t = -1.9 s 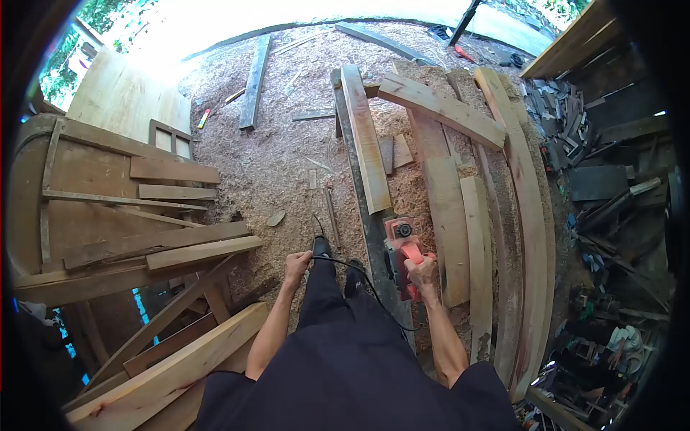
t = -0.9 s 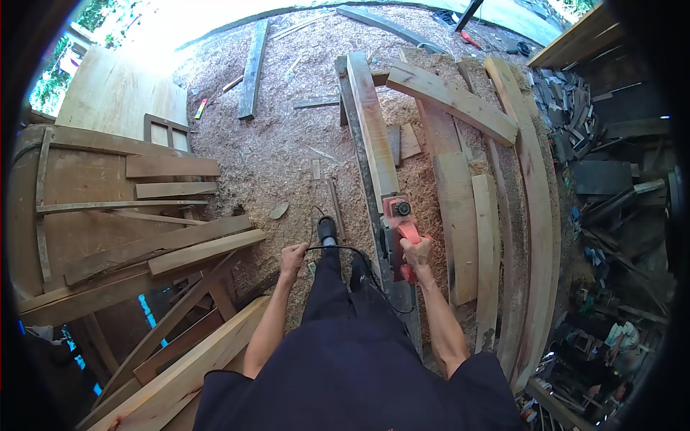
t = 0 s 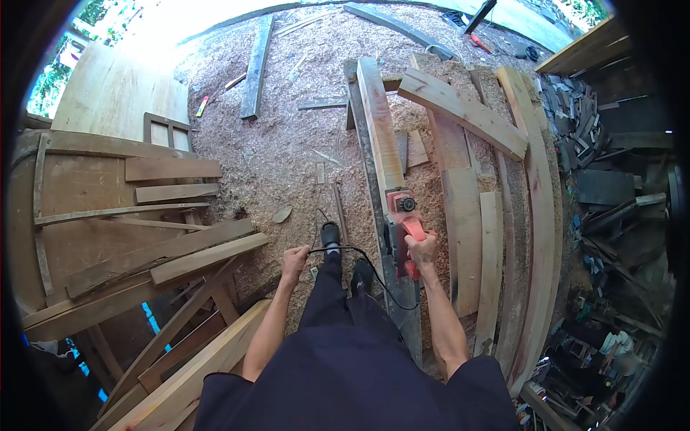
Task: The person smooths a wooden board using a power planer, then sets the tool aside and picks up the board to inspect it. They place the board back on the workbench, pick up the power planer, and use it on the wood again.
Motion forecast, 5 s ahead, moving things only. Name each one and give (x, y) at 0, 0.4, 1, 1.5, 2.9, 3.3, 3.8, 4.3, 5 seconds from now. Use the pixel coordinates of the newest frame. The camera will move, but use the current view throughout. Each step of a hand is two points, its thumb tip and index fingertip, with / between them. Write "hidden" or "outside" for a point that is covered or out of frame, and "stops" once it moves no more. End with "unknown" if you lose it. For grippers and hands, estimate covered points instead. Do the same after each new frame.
red power planer: (404, 234) (400, 215) (395, 186) (392, 168) (383, 99) (380, 87) (373, 73) (365, 54) (363, 19)
black power cord: (364, 255) (359, 242) (347, 219) (349, 196) (352, 127) (348, 109) (342, 94) (333, 82) (331, 73)
left hand: (308, 245)/(306, 259) (301, 233)/(299, 247) (287, 210)/(283, 224) (291, 190)/(287, 204) (296, 128)/(295, 138) (293, 107)/(292, 118) (291, 93)/(288, 103) (283, 86)/(282, 95) (272, 92)/(270, 99)
right hand: (410, 236)/(411, 242) (407, 217)/(407, 224) (404, 187)/(404, 194) (400, 167)/(401, 175) (387, 96)/(389, 105) (383, 86)/(386, 94) (378, 72)/(381, 80) (372, 53)/(373, 60) (372, 15)/(371, 20)

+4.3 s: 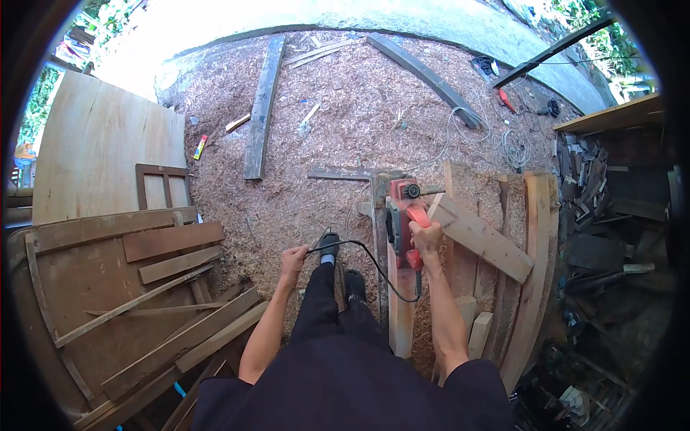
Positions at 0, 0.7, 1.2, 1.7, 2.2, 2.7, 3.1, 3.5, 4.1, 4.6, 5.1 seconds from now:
red power planer: (408, 221) (417, 170) (441, 266) (435, 343) (420, 384) (415, 408) (417, 406) (412, 403) (411, 390) (411, 385) (411, 380)
black power cord: (364, 248) (361, 224) (377, 293) (371, 348) (357, 382) (354, 401) (369, 407) (374, 408) (374, 398) (374, 394) (374, 391)
left hand: (307, 245)/(306, 258) (292, 239)/(291, 251) (310, 283)/(308, 294) (324, 329)/(318, 338) (310, 364)/(306, 370) (315, 386)/(314, 389) (328, 393)/(326, 399) (334, 399)/(333, 406) (332, 393)/(331, 399) (333, 391)/(331, 398) (330, 388)/(329, 395)
right hand: (416, 223)/(415, 231) (430, 168)/(427, 176) (452, 267)/(448, 274) (443, 342)/(439, 346) (431, 385)/(427, 387) (426, 409)/(422, 410) (423, 407)/(420, 409) (418, 404)/(416, 404) (415, 394)/(414, 393) (415, 388)/(414, 387) (415, 383)/(414, 383)

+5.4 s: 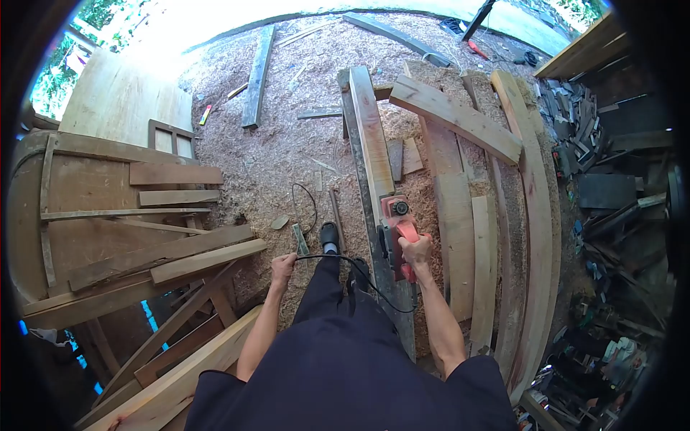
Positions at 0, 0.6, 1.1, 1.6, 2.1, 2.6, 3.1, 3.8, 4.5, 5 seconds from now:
red power planer: (399, 236) (393, 216) (391, 203) (384, 174) (380, 147) (377, 121) (374, 104) (372, 89) (366, 77) (359, 57)
black power cord: (355, 265) (350, 247) (343, 227) (341, 197) (340, 173) (341, 150) (346, 129) (347, 111) (340, 95) (333, 79)
left hand: (295, 253)/(295, 265) (290, 236)/(288, 247) (288, 205)/(284, 217) (287, 181)/(284, 193) (287, 165)/(283, 176) (288, 146)/(285, 156) (293, 126)/(290, 136) (296, 105)/(295, 112) (294, 90)/(289, 99) (288, 83)/(284, 89)
right hand: (404, 238)/(405, 243) (400, 218)/(401, 225) (400, 206)/(400, 212) (391, 173)/(393, 181) (387, 147)/(388, 155) (381, 121)/(384, 130) (379, 103)/(382, 111) (376, 86)/(378, 94) (371, 77)/(374, 83) (365, 55)/(366, 61)

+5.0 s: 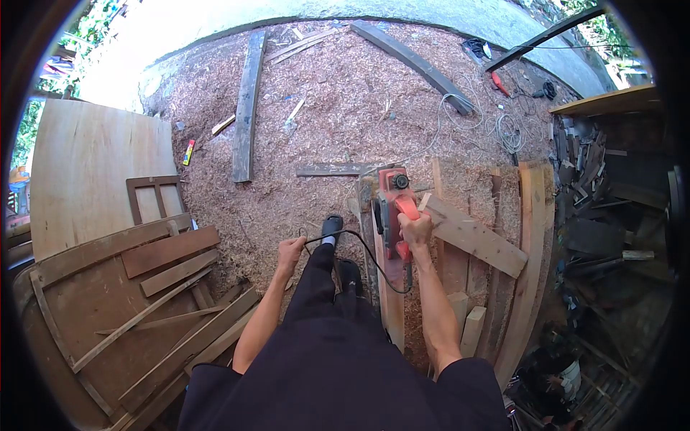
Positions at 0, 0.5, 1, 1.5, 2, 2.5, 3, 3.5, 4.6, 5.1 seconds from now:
red power planer: (396, 212) (397, 181) (429, 258) (437, 332) (427, 360) (405, 392) (398, 405) (402, 401) (393, 394) (398, 384)
black power cord: (360, 239) (353, 225) (361, 268) (366, 307) (366, 329) (359, 349) (357, 363) (358, 368) (349, 363) (364, 364)
left hand: (304, 238)/(301, 251) (282, 228)/(281, 242) (292, 260)/(289, 273) (328, 328)/(323, 337) (330, 357)/(324, 365) (312, 385)/(309, 390) (318, 396)/(314, 401) (333, 398)/(330, 400) (353, 391)/(344, 391) (371, 389)/(361, 387)
right hand: (405, 215)/(404, 221) (407, 182)/(404, 189) (441, 264)/(436, 270) (447, 340)/(443, 344) (434, 371)/(431, 374) (412, 405)/(408, 407) (403, 416)/(400, 417) (405, 414)/(403, 414) (394, 407)/(394, 405) (398, 400)/(399, 397)

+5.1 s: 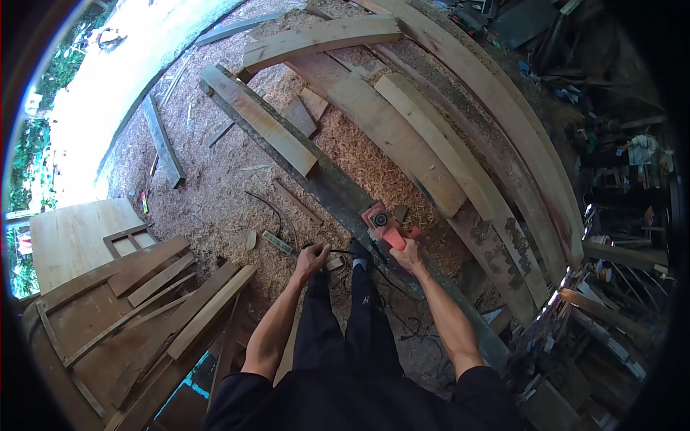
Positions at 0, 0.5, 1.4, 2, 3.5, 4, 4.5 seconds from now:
black power cord: (361, 259) (349, 252) (261, 178) stops
left hand: (330, 245)/(322, 255) (330, 257)/(324, 247) (225, 275)/(226, 273) (211, 188)/(211, 178) (226, 94)/(242, 83) (223, 98)/(242, 87) (236, 104)/(252, 91)
right hand: (394, 247)/(397, 245) (393, 249)/(398, 242) (317, 212)/(325, 189) (289, 173)/(310, 147) (286, 156)/(304, 136) (290, 158)/(304, 141) (300, 168)/(314, 146)

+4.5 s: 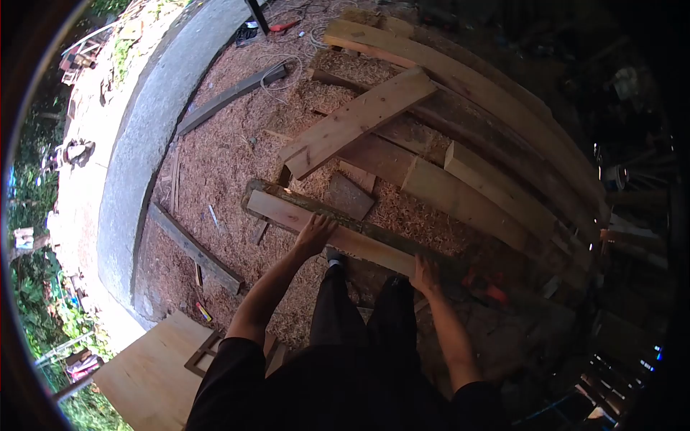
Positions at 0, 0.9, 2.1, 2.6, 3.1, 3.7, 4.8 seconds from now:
thick pale wooden board: (337, 235) (338, 244) (294, 247) (287, 246) (291, 260) (294, 250) (345, 246)
left hand: (322, 238)/(334, 220) (388, 302)/(365, 287) (375, 335)/(302, 324) (360, 343)/(292, 327) (367, 347)/(313, 332) (372, 337)/(308, 324) (401, 277)/(384, 272)
right hand: (414, 276)/(418, 252) (410, 309)/(419, 280) (345, 319)/(321, 292) (328, 316)/(306, 291) (345, 335)/(322, 311) (338, 360)/(323, 320) (427, 309)/(419, 276)

